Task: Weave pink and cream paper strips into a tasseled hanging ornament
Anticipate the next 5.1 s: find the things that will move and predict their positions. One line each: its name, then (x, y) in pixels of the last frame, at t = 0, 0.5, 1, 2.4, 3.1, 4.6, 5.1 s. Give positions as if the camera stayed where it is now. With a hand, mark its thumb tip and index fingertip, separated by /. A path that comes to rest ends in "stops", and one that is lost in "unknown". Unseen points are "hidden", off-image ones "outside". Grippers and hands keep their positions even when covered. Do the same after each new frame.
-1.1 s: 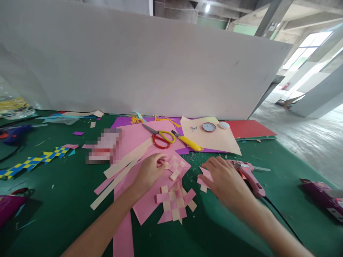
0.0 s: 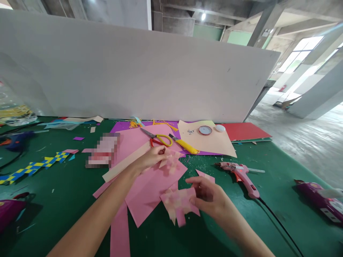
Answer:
pink and cream woven paper piece: (182, 202) (190, 189) (187, 186) (188, 188) (189, 187) hidden (191, 182)
pink and cream woven paper piece: (170, 160) (172, 166) (175, 167) (179, 169) (177, 168) (175, 164) (178, 166)
left hand: (173, 156)/(169, 157) (170, 158)/(168, 161) (172, 162)/(169, 165) (176, 166)/(174, 169) (180, 173)/(177, 164) (180, 171)/(179, 165) (182, 176)/(182, 172)
right hand: (191, 199)/(185, 184) (187, 176)/(191, 172) (184, 172)/(193, 170) (181, 176)/(189, 184) (182, 180)/(188, 185) unknown

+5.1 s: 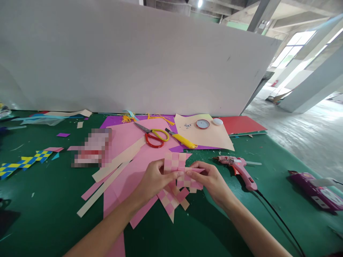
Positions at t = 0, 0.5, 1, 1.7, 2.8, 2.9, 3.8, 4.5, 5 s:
pink hot glue gun: (238, 168) (238, 168) (238, 168) (235, 165) (210, 154) (203, 153) (187, 156) (209, 156) (206, 159)
pink and cream woven paper piece: (190, 178) (166, 168) (176, 184) (165, 171) stops
pink and cream woven paper piece: (176, 162) (156, 149) (169, 157) (157, 153) (161, 152) stops
left hand: (180, 172)/(180, 169) (163, 155)/(158, 161) (172, 167)/(164, 170) (163, 160)/(154, 163) (164, 167)/(167, 161) (164, 167)/(168, 164) stops
right hand: (187, 170)/(189, 174) (215, 161)/(224, 178) (183, 177)/(185, 181) (234, 163)/(239, 166) (212, 161)/(218, 155) (205, 160)/(210, 153) (195, 163)/(197, 153) (213, 162)/(217, 162) (209, 165)/(214, 163)

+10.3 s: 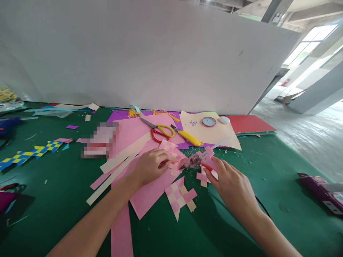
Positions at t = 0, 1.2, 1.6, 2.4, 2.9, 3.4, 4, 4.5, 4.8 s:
pink hot glue gun: (202, 160) (197, 156) (203, 159) (238, 163) (240, 163) (245, 162) (237, 155) (201, 155) (199, 155)
left hand: (169, 162)/(172, 161) (170, 162)/(173, 162) (170, 161)/(172, 161) (175, 165)/(174, 166) (180, 164)/(177, 166) (179, 168)/(178, 166) (172, 163)/(177, 163) (141, 148)/(141, 145) (136, 135)/(144, 139)
right hand: (207, 168)/(211, 160) (204, 165)/(207, 158) (208, 167)/(213, 162) (238, 171)/(245, 171) (241, 171)/(249, 172) (245, 169)/(253, 170) (237, 163)/(244, 164) (206, 162)/(210, 156) (204, 162)/(208, 155)

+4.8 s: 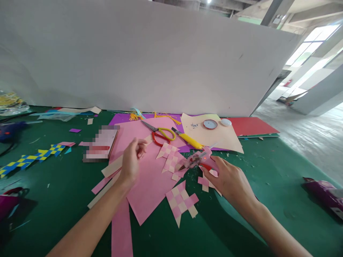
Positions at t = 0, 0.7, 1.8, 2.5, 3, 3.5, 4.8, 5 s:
pink hot glue gun: (200, 159) (197, 159) (197, 162) (203, 163) (198, 159) (196, 159) (206, 162) (218, 156)
left hand: (136, 140)/(145, 143) (169, 166)/(170, 166) stops
right hand: (205, 167)/(209, 159) (202, 166)/(205, 157) (205, 172)/(206, 161) (211, 172)/(212, 161) (204, 168)/(206, 159) (203, 168)/(205, 159) (210, 171)/(215, 161) (220, 165)/(227, 157)

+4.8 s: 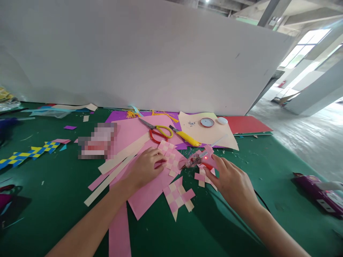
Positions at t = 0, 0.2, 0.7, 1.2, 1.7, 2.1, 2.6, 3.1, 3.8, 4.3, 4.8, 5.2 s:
pink hot glue gun: (202, 158) (214, 153) (248, 162) (252, 165) stops
pink and cream woven paper piece: (177, 196) (177, 196) (177, 196) (177, 196) (180, 198) (184, 197) (199, 175) (182, 160) (178, 181) (177, 185) (170, 172) (148, 204)
left hand: (165, 162)/(168, 161) (166, 163)/(168, 161) (165, 164)/(168, 162) (163, 164)/(167, 163) (163, 163)/(167, 163) (164, 163)/(167, 163) (163, 152)/(167, 154) (165, 149)/(172, 153) (173, 162)/(174, 157) (174, 165)/(176, 159) (165, 154)/(164, 147) (161, 180)/(168, 173)
right hand: (206, 167)/(212, 157) (216, 161)/(222, 153) (249, 165)/(255, 169) (195, 201)/(193, 187) (192, 204)/(190, 199) (190, 204)/(195, 204) (203, 178)/(201, 185) (197, 169)/(196, 171) (194, 168)/(188, 166) (182, 178)/(186, 183) (200, 151)/(195, 156) (212, 177)/(209, 172)

